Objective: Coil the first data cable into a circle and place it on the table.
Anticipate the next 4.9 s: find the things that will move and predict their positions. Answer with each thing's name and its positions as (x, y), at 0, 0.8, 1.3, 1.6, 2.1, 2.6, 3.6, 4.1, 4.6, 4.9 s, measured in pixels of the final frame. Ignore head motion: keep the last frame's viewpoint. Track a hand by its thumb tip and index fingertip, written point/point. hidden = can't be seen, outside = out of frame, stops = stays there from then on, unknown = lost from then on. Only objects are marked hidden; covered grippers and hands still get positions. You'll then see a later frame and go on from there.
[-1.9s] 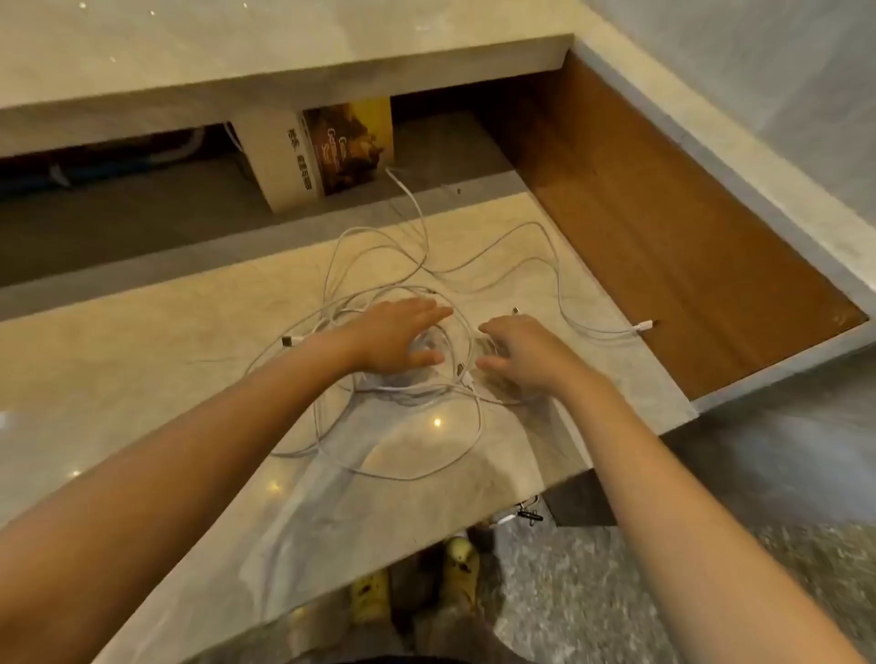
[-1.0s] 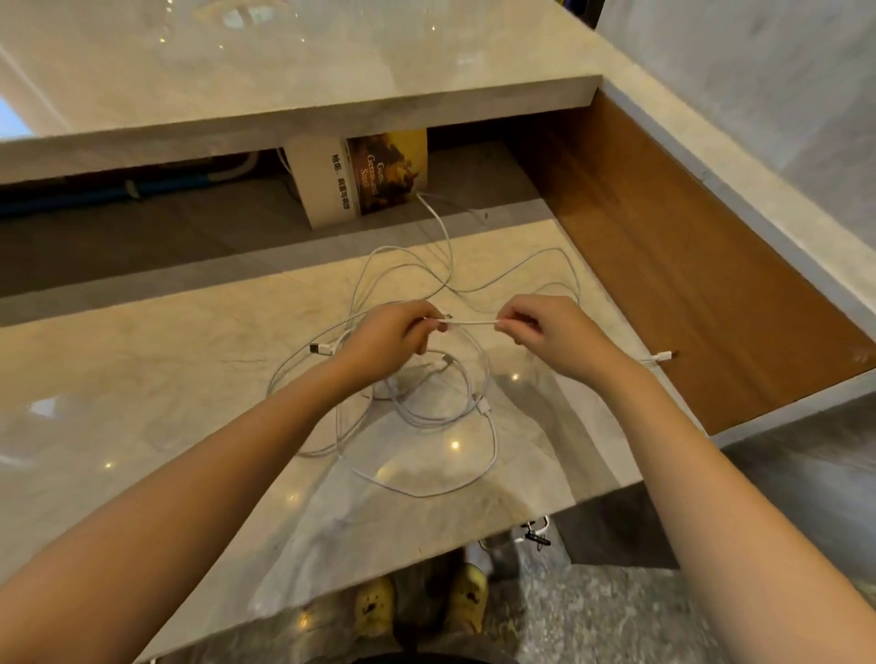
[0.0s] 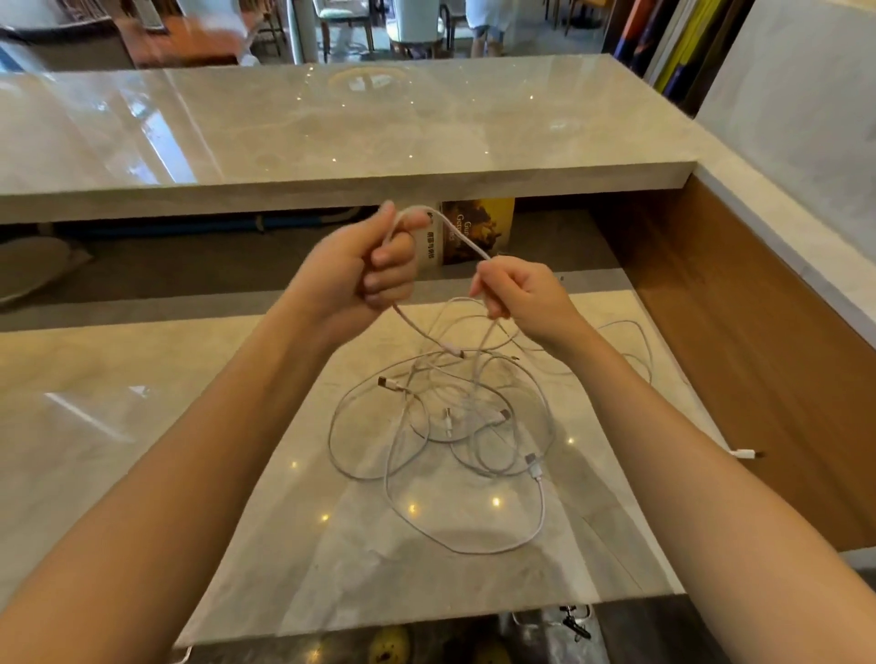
white USB cable: (458, 329) (445, 292) (453, 296) (457, 320) (435, 263) (438, 308) (436, 274) (438, 285) (445, 302) (465, 306)
left hand: (396, 206)/(425, 225) (439, 247)/(458, 251) (407, 237)/(410, 268) (412, 260)/(434, 288) (352, 225)/(358, 230) (436, 284)/(450, 296) (378, 235)/(389, 244) (438, 268)/(450, 289) (402, 243)/(434, 284) (434, 284)/(452, 295)
right hand: (484, 265)/(470, 295) (446, 281)/(451, 287) (485, 226)/(462, 258) (462, 275)/(466, 315) (536, 285)/(523, 303) (445, 309)/(453, 313) (524, 289)/(507, 314) (429, 303)/(428, 295) (475, 270)/(448, 304) (484, 267)/(477, 297)

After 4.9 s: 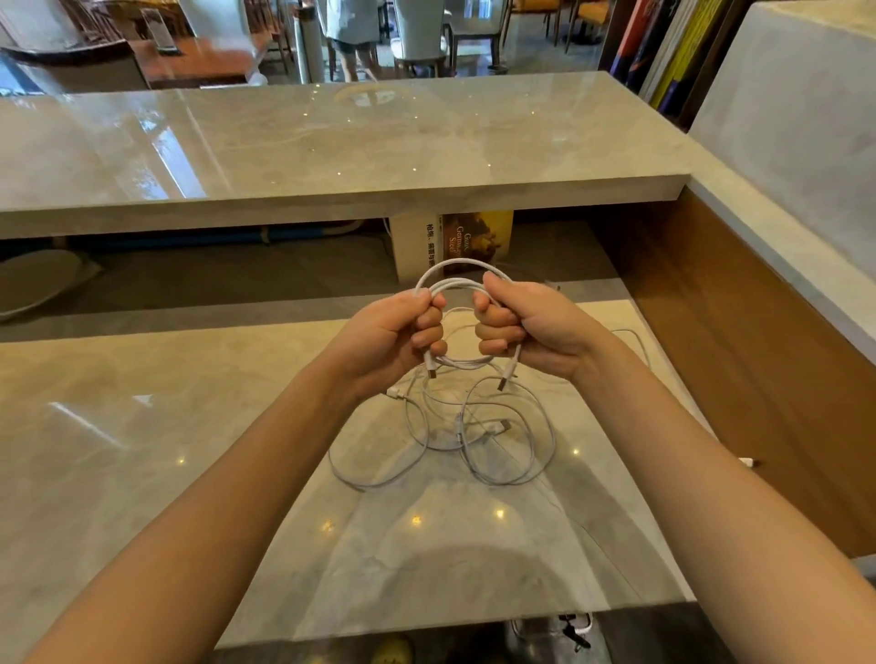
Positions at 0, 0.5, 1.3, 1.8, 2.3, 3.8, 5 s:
white USB cable: (461, 315) (454, 330) (444, 320) (419, 294) (465, 311) (470, 325) (387, 365)
left hand: (432, 294)/(449, 304) (422, 294)/(437, 321) (418, 288)/(433, 314) (383, 266)/(404, 292) (424, 280)/(447, 309) (438, 297)/(463, 289) (359, 354)/(372, 355)
right hand: (480, 277)/(473, 306) (482, 282)/(483, 323) (455, 350)/(454, 339) (492, 315)/(479, 331) (519, 336)/(512, 333) (481, 350)/(465, 354) (419, 357)/(414, 349)

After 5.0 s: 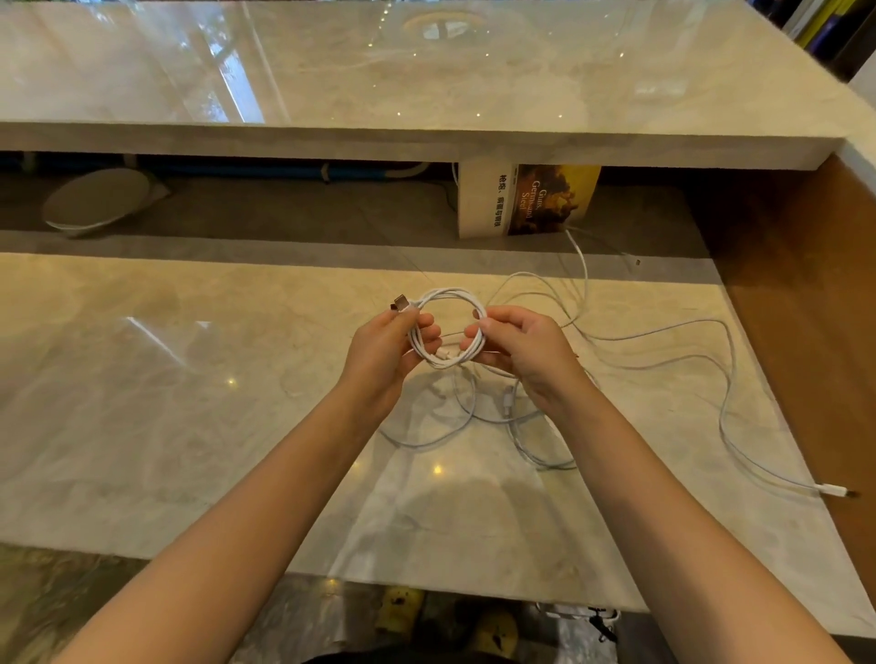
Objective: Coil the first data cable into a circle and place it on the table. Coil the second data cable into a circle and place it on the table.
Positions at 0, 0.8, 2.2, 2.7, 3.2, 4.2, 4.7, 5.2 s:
white USB cable: (446, 327) (370, 341) (334, 364) stops
light grey USB cable: (438, 408) (438, 408) (400, 308) (291, 237) (325, 240) (252, 190) (285, 245) (325, 291)
left hand: (417, 311)/(431, 314) (335, 320)/(349, 323) (333, 261)/(349, 285) (186, 123)/(217, 125) (320, 242)/(317, 308) (151, 146)/(162, 148) (292, 227)/(309, 248) (287, 239)/(293, 269)
right hand: (480, 323)/(475, 313) (415, 340)/(406, 333) (375, 254)/(362, 269) (348, 296)/(342, 318) (337, 213)/(321, 213) (417, 255)/(404, 276) (283, 255)/(302, 225) (376, 247)/(415, 260)

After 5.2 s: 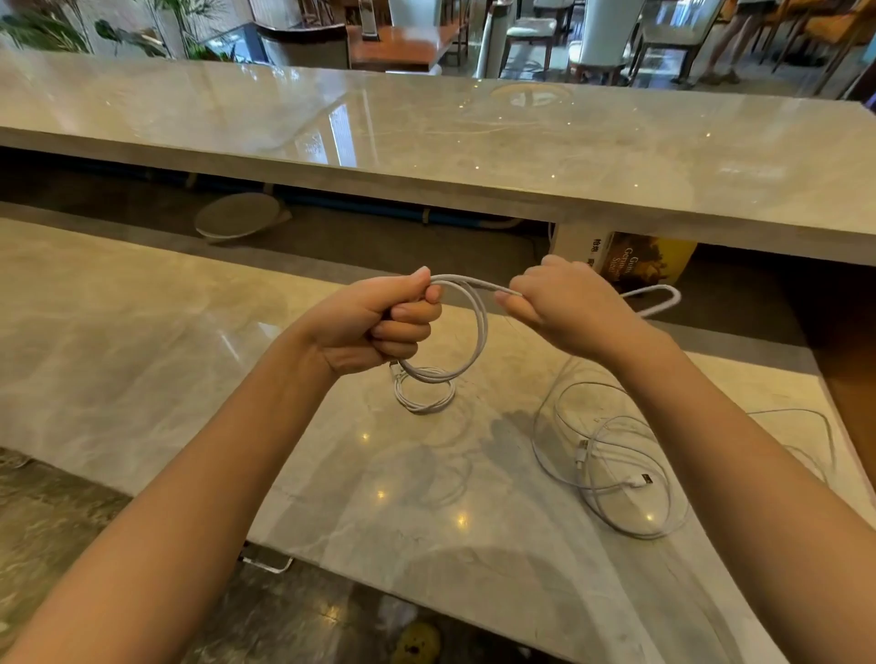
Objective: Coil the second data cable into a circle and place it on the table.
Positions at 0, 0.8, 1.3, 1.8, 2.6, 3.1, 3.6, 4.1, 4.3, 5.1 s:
light grey USB cable: (449, 322) (466, 302) (425, 260) (462, 266) (473, 316) (462, 309) (442, 311) (483, 309) (484, 321) (437, 310)
left hand: (430, 274)/(435, 299) (431, 265)/(441, 285) (377, 222)/(395, 235) (418, 274)/(441, 286) (460, 282)/(471, 291) (423, 256)/(454, 278) (415, 258)/(435, 272) (450, 268)/(468, 284) (458, 281)/(470, 307) (411, 263)/(419, 281)
right hand: (494, 290)/(522, 307) (506, 299)/(488, 308) (491, 376)/(490, 384) (489, 293)/(474, 313) (511, 312)/(514, 333) (521, 292)/(500, 312) (538, 313)/(526, 330) (525, 307)/(504, 328) (509, 304)/(481, 322) (573, 334)/(546, 357)

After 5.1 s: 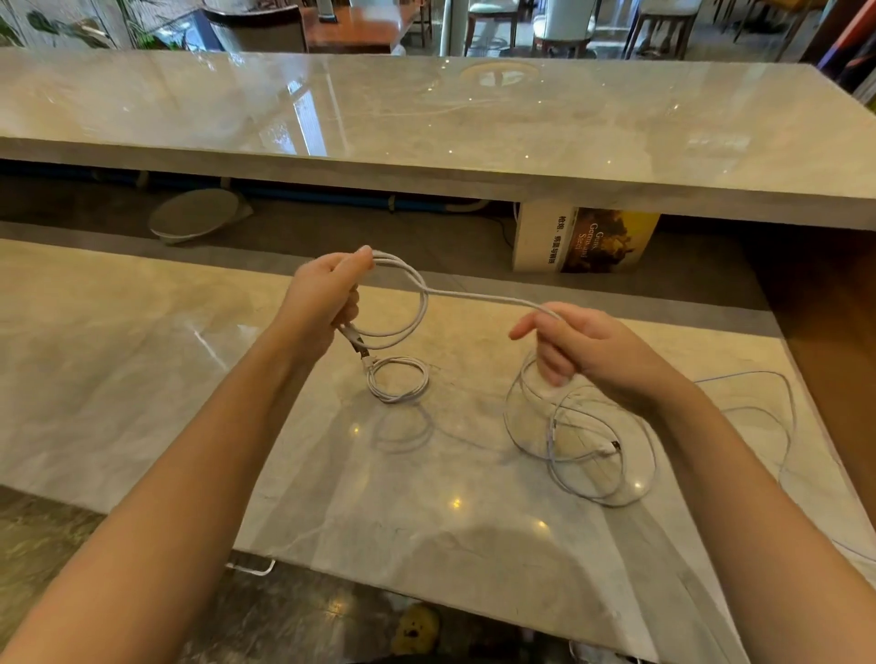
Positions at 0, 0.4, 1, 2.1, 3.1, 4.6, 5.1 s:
light grey USB cable: (397, 298) (425, 300) (449, 300) (484, 308) (484, 314) (428, 356) (431, 344)
left hand: (368, 251)/(378, 269) (400, 246)/(415, 251) (409, 248)/(431, 240) (440, 285)/(451, 273) (450, 288)/(450, 261) (394, 321)/(417, 322) (421, 292)/(427, 328)
right hand: (534, 313)/(509, 338) (492, 376)/(505, 383) (466, 339)/(452, 348) (487, 321)/(480, 315) (517, 287)/(493, 309) (456, 332)/(445, 332) (461, 318)/(441, 325)

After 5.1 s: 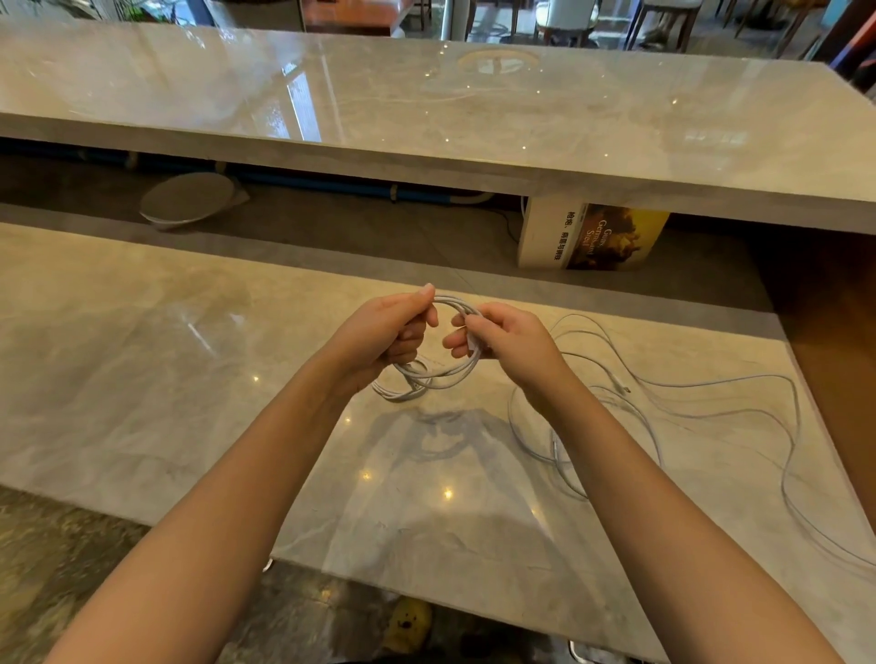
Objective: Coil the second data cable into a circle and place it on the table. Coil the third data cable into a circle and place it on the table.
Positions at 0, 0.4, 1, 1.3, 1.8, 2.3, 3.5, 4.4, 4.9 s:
light grey USB cable: (441, 342) (456, 359) (448, 356) (435, 330) (397, 355) (398, 368) (401, 366) (436, 378) (436, 378)
white USB cable: (602, 427) (602, 427) (602, 427) (602, 427) (602, 427) (602, 427) (602, 427) (596, 434) (606, 455)
left hand: (432, 288)/(438, 326) (442, 297)/(449, 333) (447, 326)/(461, 325) (416, 319)/(423, 325) (379, 336)/(388, 336) (377, 363)/(371, 350) (378, 364)/(373, 343) (527, 385)/(534, 357) (556, 422)/(567, 413)
right hand: (472, 315)/(451, 322) (458, 356)/(455, 355) (475, 318)/(458, 327) (465, 307)/(449, 313) (424, 346)/(416, 358) (429, 356)/(426, 360) (425, 349)/(432, 349) (576, 371)/(569, 371) (611, 425)/(605, 425)

